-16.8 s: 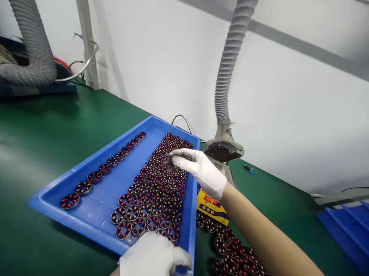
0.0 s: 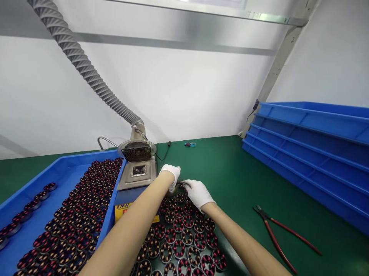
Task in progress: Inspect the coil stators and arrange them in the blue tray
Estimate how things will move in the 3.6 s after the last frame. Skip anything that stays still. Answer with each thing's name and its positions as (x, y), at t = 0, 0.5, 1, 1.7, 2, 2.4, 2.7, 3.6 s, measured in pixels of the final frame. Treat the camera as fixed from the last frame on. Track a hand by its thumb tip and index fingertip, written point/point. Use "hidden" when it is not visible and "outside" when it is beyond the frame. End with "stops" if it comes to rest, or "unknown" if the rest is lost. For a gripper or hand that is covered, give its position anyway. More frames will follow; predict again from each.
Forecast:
flat metal scraper: (182, 182) (193, 183) (179, 179) hidden hidden hidden hidden hidden
coil stator with red windings: hidden hidden outside outside (36, 260) (35, 255) outside (13, 266)
left hand: (179, 182)/(179, 173) (179, 182)/(179, 173) (135, 239)/(151, 215) outside/(102, 267) (92, 232)/(96, 214) (82, 243)/(87, 215) (58, 262)/(81, 221) (66, 246)/(73, 227)
right hand: (184, 183)/(181, 183) (201, 183)/(195, 183) (174, 181)/(177, 177) (66, 263)/(64, 243) (64, 250)/(83, 205) (97, 212)/(94, 204) (69, 259)/(84, 235) (96, 214)/(101, 205)

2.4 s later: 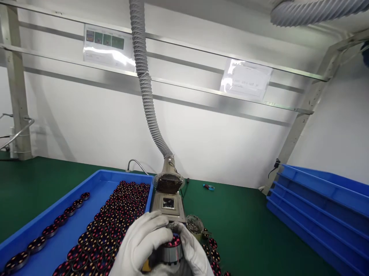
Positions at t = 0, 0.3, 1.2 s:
coil stator with red windings: (172, 248) (169, 254) (165, 251)
left hand: (165, 258)/(166, 232) (168, 264)/(170, 236) (165, 254)/(174, 238)
right hand: (179, 232)/(166, 225) (172, 265)/(174, 249) (172, 234)/(166, 228)

